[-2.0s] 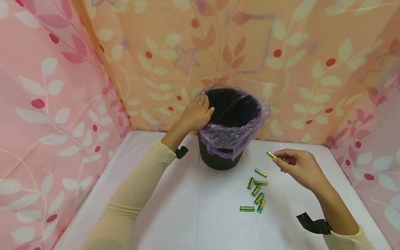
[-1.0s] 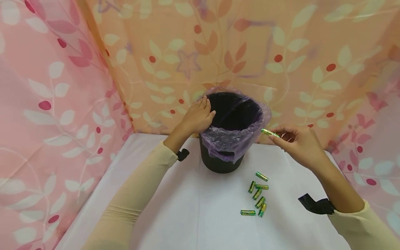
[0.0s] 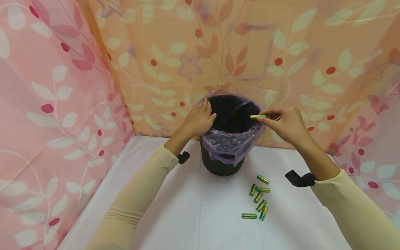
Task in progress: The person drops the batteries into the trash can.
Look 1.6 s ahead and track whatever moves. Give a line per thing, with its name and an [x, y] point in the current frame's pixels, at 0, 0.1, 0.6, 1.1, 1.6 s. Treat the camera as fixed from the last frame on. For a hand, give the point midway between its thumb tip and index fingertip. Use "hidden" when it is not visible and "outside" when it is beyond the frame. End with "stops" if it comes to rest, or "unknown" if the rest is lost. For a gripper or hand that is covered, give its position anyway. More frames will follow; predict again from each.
green and gold battery: [258, 117] [256, 116] [249, 115] hidden hidden
right hand: [259, 118] [257, 116] [249, 113] [244, 113] [249, 117]

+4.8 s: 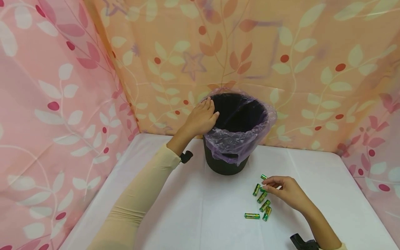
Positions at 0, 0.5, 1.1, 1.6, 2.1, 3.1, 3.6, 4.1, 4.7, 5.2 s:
right hand: [263, 187] [264, 188] [265, 190] [265, 190] [268, 190] [268, 189] [267, 192] stops

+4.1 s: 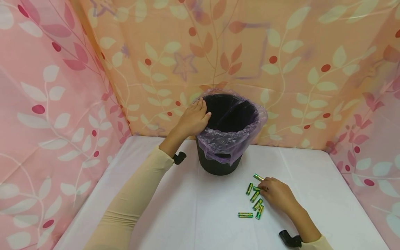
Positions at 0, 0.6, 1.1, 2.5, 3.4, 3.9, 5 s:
green and gold battery: [259, 189] [260, 189] [261, 189] [260, 181] [263, 167] [262, 159] [251, 133]
right hand: [260, 193] [262, 191] [262, 191] [261, 185] [263, 171] [263, 161] [253, 136]

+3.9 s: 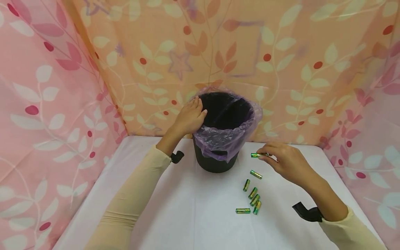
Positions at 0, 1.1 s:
green and gold battery: [258, 156] [247, 130]
right hand: [259, 158] [248, 133]

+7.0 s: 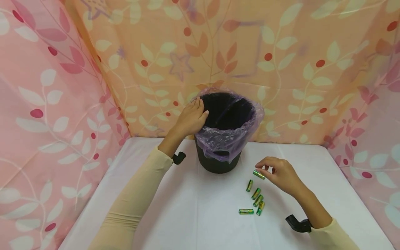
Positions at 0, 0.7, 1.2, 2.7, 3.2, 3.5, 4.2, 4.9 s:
right hand: [257, 171] [257, 172] [256, 174] [258, 173] [260, 173] [261, 176] stops

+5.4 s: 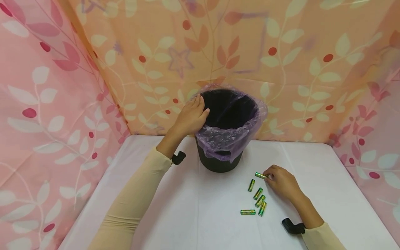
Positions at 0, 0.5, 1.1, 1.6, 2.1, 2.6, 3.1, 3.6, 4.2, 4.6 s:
green and gold battery: [261, 176] [261, 176] [262, 177] [263, 177] [265, 178] [268, 172] [273, 163] [277, 149] [271, 129] [260, 122]
right hand: [265, 179] [264, 180] [265, 180] [267, 180] [267, 180] [271, 173] [277, 164] [284, 149] [278, 126] [266, 116]

